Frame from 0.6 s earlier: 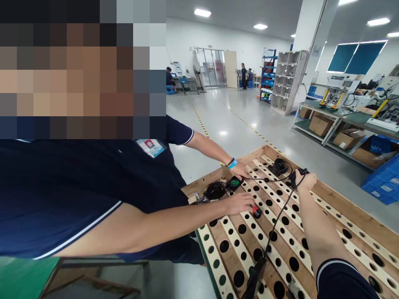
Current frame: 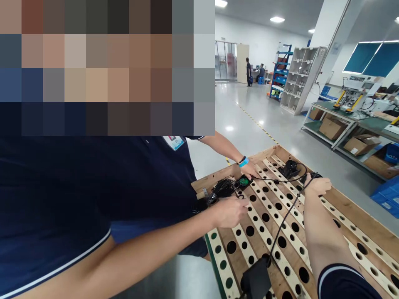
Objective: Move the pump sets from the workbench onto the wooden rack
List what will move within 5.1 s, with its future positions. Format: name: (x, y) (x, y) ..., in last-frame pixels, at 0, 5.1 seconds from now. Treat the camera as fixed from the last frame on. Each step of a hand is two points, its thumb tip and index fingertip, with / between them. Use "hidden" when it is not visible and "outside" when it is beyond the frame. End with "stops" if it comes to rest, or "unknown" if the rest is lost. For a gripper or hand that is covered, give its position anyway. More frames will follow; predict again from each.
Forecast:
black pump set with cable and adapter: (284, 223) (219, 249)
left hand: (244, 204)/(243, 207) outside
right hand: (310, 174)/(326, 179) (259, 189)/(260, 190)

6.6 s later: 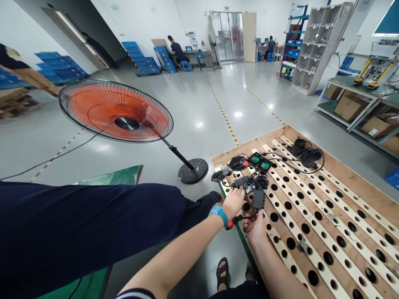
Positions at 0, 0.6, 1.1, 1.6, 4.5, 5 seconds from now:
black pump set with cable and adapter: (256, 189) (258, 190) (261, 188) (258, 187) (247, 197) hidden
left hand: (246, 199)/(246, 191) (236, 219)/(238, 212) (240, 212)/(245, 203) (246, 218)/(245, 212) outside/(207, 281) outside
right hand: (262, 207)/(253, 212) (266, 206)/(261, 213) (268, 204)/(275, 198) (261, 198)/(268, 197) unknown

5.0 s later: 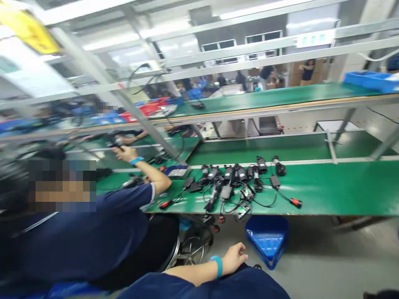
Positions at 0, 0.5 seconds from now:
left hand: (246, 258)/(246, 252) (196, 203)/(197, 203)

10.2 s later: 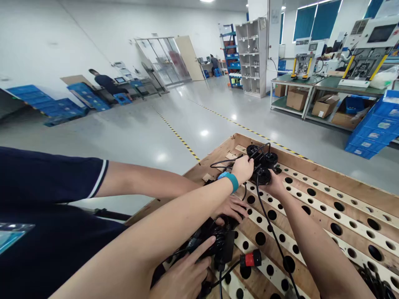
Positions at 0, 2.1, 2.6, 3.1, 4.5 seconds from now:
black pump set with cable and adapter: (262, 176) outside outside hidden outside
left hand: (251, 159)/(251, 163) outside outside outside (265, 230)/(258, 217)
right hand: (261, 187)/(263, 172) outside unknown

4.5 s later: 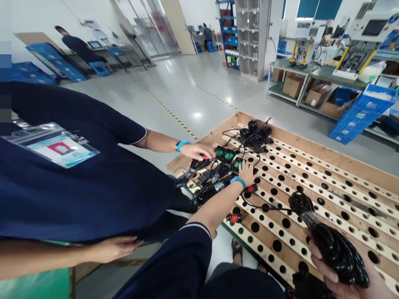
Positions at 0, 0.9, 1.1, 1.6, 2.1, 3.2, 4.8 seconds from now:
black pump set with cable and adapter: (321, 237) (299, 228) (265, 217) (227, 209) (243, 221) (252, 222) (244, 213)
left hand: (258, 174)/(254, 168) (252, 190)/(251, 189) (239, 188)/(242, 194) (235, 199)/(235, 202) (251, 215)/(255, 221) (239, 235)/(244, 215) (226, 244)/(228, 245)

